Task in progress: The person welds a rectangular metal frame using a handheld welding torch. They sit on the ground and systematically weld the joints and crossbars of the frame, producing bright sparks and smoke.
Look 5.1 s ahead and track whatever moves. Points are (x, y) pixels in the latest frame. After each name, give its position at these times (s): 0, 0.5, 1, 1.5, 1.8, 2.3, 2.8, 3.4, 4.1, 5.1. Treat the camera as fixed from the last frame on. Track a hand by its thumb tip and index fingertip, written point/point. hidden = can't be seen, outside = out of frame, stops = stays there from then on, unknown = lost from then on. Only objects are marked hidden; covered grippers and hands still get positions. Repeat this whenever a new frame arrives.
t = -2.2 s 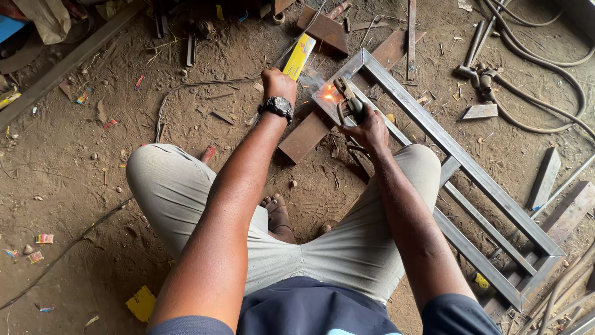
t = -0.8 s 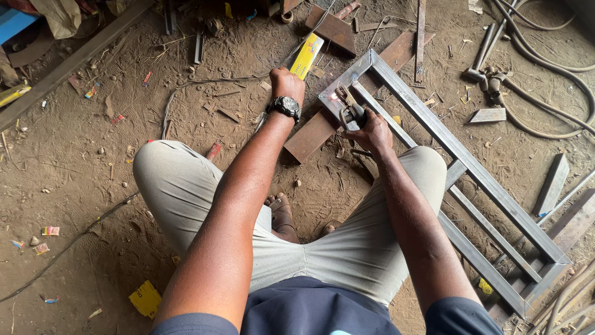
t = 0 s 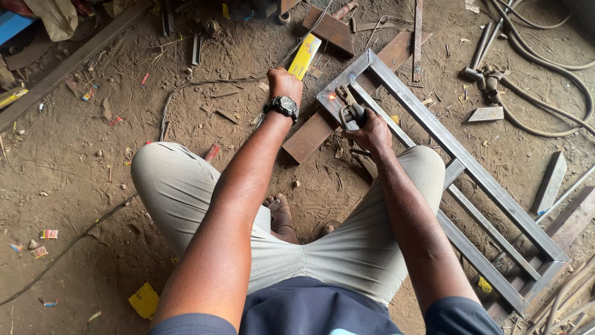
welding electrode holder: (353, 107) (353, 108) (344, 111) (382, 109) (352, 108) stops
right hand: (342, 133)/(360, 113) (342, 135)/(359, 113) (345, 144)/(359, 109) (370, 108)/(374, 108) (343, 136)/(364, 103) (343, 135)/(363, 110) (342, 136)/(362, 110) (342, 136)/(362, 111) (345, 134)/(358, 117) (342, 135)/(362, 109)

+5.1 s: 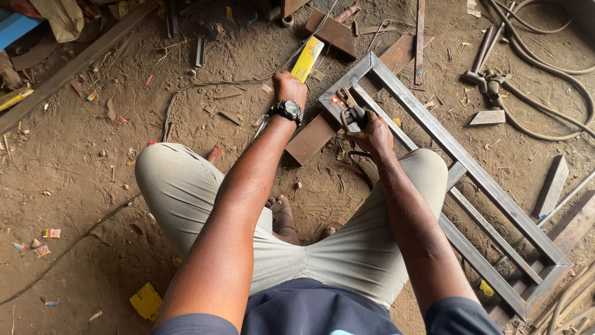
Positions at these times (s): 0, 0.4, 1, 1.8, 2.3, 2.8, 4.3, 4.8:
welding electrode holder: (354, 110) (355, 110) (354, 107) (355, 110) (364, 97) (436, 102) (474, 185) (462, 181)
bunch of thin welding rods: (260, 128) (261, 127) (261, 127) (261, 127) (260, 120) hidden (386, 117) (397, 120)
left hand: (295, 89)/(289, 87) (297, 87)/(292, 87) (295, 88)/(287, 89) (295, 91)/(290, 89) (293, 85)/(288, 87) (294, 77)/(291, 78) (387, 88)/(381, 92) (398, 89)/(384, 92)
right hand: (343, 137)/(364, 111) (342, 136)/(365, 108) (346, 135)/(361, 114) (344, 135)/(360, 117) (350, 127)/(374, 106) (410, 131)/(437, 109) (453, 197)/(483, 192) (442, 198)/(474, 191)

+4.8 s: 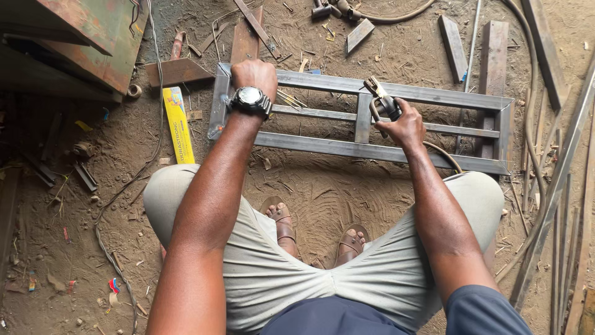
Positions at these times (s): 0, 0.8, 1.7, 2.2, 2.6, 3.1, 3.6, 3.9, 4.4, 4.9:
bunch of thin welding rods: (288, 99) (300, 111) (299, 112) hidden hidden hidden hidden hidden hidden hidden
left hand: (266, 74)/(258, 85) (293, 89)/(281, 89) stops

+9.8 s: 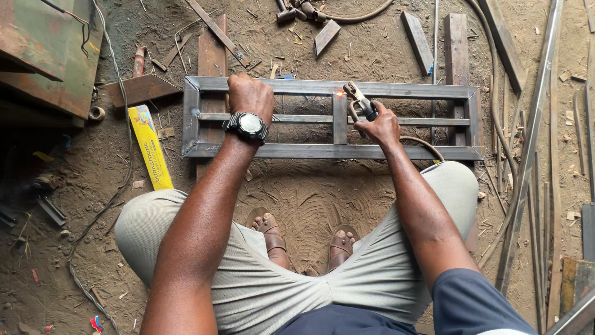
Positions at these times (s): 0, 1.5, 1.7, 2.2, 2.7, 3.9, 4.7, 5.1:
welding electrode holder: (361, 102) (362, 104) (363, 101) (362, 104) (362, 104) (363, 105) (366, 94) (389, 106)
bunch of thin welding rods: hidden hidden hidden hidden hidden hidden (272, 115) (258, 113)
left hand: (259, 102)/(254, 102) (263, 98)/(256, 100) (260, 101)/(256, 102) (258, 102)/(253, 103) (262, 100)/(254, 102) (263, 98)/(256, 100) (258, 101)/(250, 106) (232, 104)/(225, 112)
right hand: (358, 126)/(375, 101) (357, 127)/(372, 104) (359, 124)/(377, 100) (358, 126)/(374, 103) (358, 126)/(375, 103) (356, 127)/(373, 104) (360, 116)/(382, 90) (380, 104)/(382, 104)

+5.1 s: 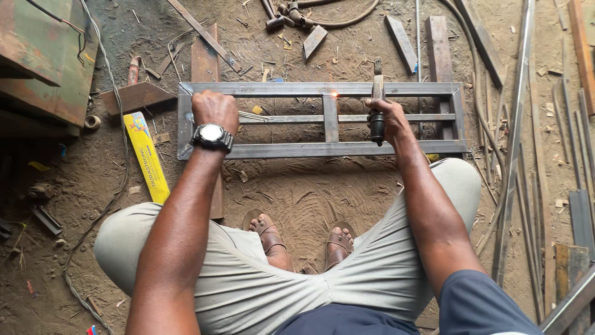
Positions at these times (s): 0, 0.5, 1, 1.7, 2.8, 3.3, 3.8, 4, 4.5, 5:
welding electrode holder: (377, 104) (366, 109) (401, 106) (406, 116) (398, 132) (410, 152) (420, 172) (399, 168) (383, 169) (377, 169)
bunch of thin welding rods: (251, 116) (304, 125) (318, 67) (325, 62) (255, 44) (273, 68) (257, 116) (276, 125) (264, 111) (266, 114)
single welding rod: hidden hidden hidden (333, 82) (343, 94) (352, 95) (369, 117) (354, 121) (345, 123) (342, 125)
left hand: (226, 108)/(218, 116) (282, 103)/(273, 115) (279, 72)/(265, 73) (271, 89)/(260, 88) (235, 62)/(220, 67) (229, 94)/(219, 96) (242, 117)/(231, 119) (245, 118)/(240, 125) (239, 93)/(236, 105) (246, 92)/(245, 102)
right hand: (368, 102)/(370, 103) (368, 133)/(380, 122) (401, 132)/(417, 114) (402, 144)/(404, 133) (404, 153)/(396, 138) (403, 170)/(411, 157) (404, 214)/(434, 182) (390, 211)/(421, 167) (372, 208)/(404, 164) (370, 207)/(399, 163)

